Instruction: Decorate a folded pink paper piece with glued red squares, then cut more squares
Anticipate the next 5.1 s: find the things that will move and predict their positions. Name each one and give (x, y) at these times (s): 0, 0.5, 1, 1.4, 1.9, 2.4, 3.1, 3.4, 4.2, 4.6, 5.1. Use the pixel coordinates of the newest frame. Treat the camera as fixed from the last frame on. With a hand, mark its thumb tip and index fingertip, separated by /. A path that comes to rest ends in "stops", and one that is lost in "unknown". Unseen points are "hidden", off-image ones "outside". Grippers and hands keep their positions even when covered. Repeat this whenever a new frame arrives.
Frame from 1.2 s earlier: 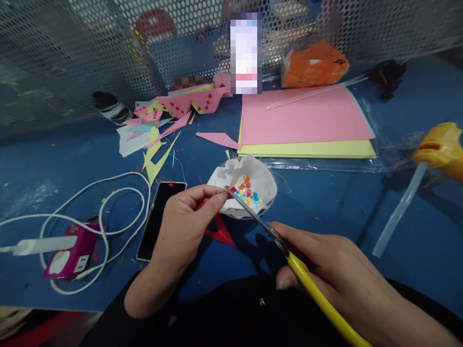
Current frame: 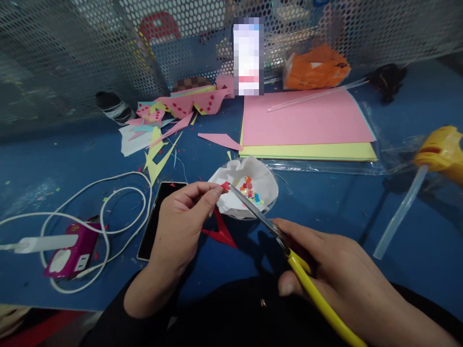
scissors with yellow and red handles: (291, 254) (289, 256) (290, 256) (292, 252) (292, 252) (303, 247) (288, 307) (291, 308) (292, 304) (291, 296) (291, 296)
red paper strip: (222, 190) (221, 192) (222, 193) (223, 193) (225, 193) (215, 191) (189, 255) (195, 248) (211, 246) (214, 241) (215, 239)
left hand: (223, 187)/(223, 191) (228, 190)/(227, 192) (229, 191)/(231, 194) (223, 186)/(227, 197) (225, 191)/(227, 195) (220, 195)/(220, 195) (198, 260)/(193, 261) (206, 255)/(202, 254) (212, 245)/(222, 250) (221, 243)/(228, 259) (223, 241)/(230, 256)
right hand: (268, 276)/(272, 250) (268, 274)/(271, 251) (273, 261)/(271, 252) (272, 259)/(273, 251) (271, 259)/(281, 257) (283, 264)/(275, 235) outside/(258, 253) (271, 338)/(264, 255) (285, 310)/(272, 252) (281, 297)/(270, 248) (285, 304)/(272, 249)

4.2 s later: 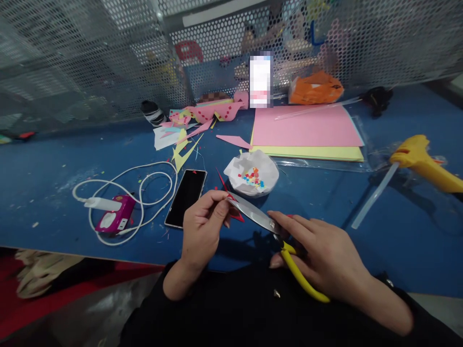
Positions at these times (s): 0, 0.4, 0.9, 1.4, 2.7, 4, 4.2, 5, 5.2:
scissors with yellow and red handles: (283, 244) (282, 242) (282, 242) (292, 235) (337, 198) (296, 215) (291, 214) (288, 216) (288, 216)
red paper strip: (229, 198) (230, 196) (231, 195) (241, 203) (240, 166) (241, 168) stops
left hand: (229, 197)/(235, 202) (235, 197)/(239, 210) (236, 197)/(240, 208) (238, 199)/(240, 206) (237, 154)/(227, 159) (247, 169)/(246, 171) (248, 170)/(248, 174) stops
right hand: (277, 244)/(271, 215) (275, 241)/(270, 213) (277, 242)/(271, 214) (278, 241)/(273, 211) (349, 199)/(298, 179) (281, 222)/(274, 208) (276, 219)/(271, 210) (275, 218)/(267, 202) (276, 219)/(268, 201)

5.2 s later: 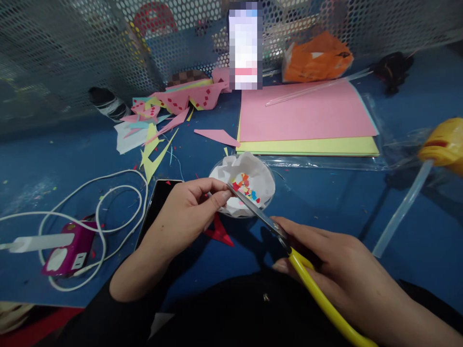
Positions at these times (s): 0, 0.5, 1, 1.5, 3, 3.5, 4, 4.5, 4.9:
right hand: (275, 259)/(263, 225) (277, 257)/(264, 231) (278, 257)/(269, 236) (276, 263)/(276, 241) (276, 261)/(266, 240) (275, 257)/(271, 242) (276, 256)/(274, 247) (275, 268)/(272, 231) (279, 262)/(269, 226)

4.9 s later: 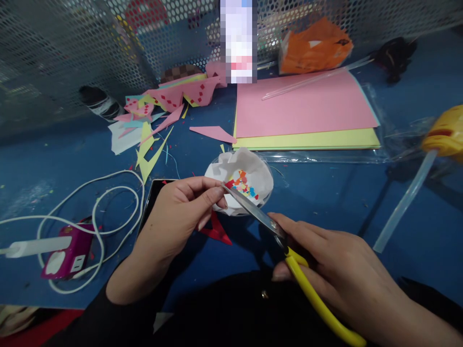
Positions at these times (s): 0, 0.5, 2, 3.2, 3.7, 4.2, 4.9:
right hand: (277, 261)/(267, 224) (276, 258)/(266, 225) (274, 266)/(274, 225) (276, 256)/(267, 226) (280, 256)/(271, 228) (279, 257)/(275, 229) (274, 257)/(269, 221)

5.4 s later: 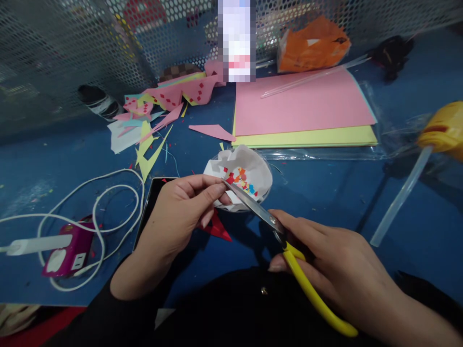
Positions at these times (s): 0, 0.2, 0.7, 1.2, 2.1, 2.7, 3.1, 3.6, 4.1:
right hand: (273, 251)/(266, 218) (275, 253)/(268, 218) (278, 246)/(272, 217) (276, 248)/(271, 217) (275, 250)/(266, 223) (277, 254)/(270, 225) (274, 251)/(270, 229) (269, 263)/(270, 224) (275, 254)/(265, 219)

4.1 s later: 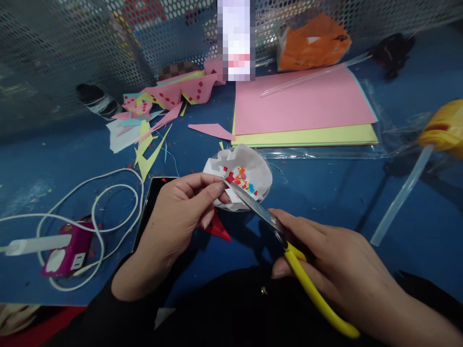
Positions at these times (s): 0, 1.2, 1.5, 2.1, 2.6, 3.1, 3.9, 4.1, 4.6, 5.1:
left hand: (227, 182)/(228, 191) (227, 183)/(227, 187) (224, 181)/(226, 184) (227, 181)/(229, 184) (227, 183)/(229, 184) (227, 184)/(228, 187) (223, 178)/(222, 180) (225, 182)/(226, 184) (228, 186)/(227, 188) (222, 179)/(227, 188)
right hand: (275, 253)/(265, 218) (276, 248)/(269, 222) (275, 246)/(271, 227) (269, 263)/(268, 227) (274, 255)/(268, 228) (277, 254)/(269, 225) (264, 280)/(269, 218) (265, 273)/(267, 220) (275, 253)/(267, 220) (277, 254)/(267, 223)

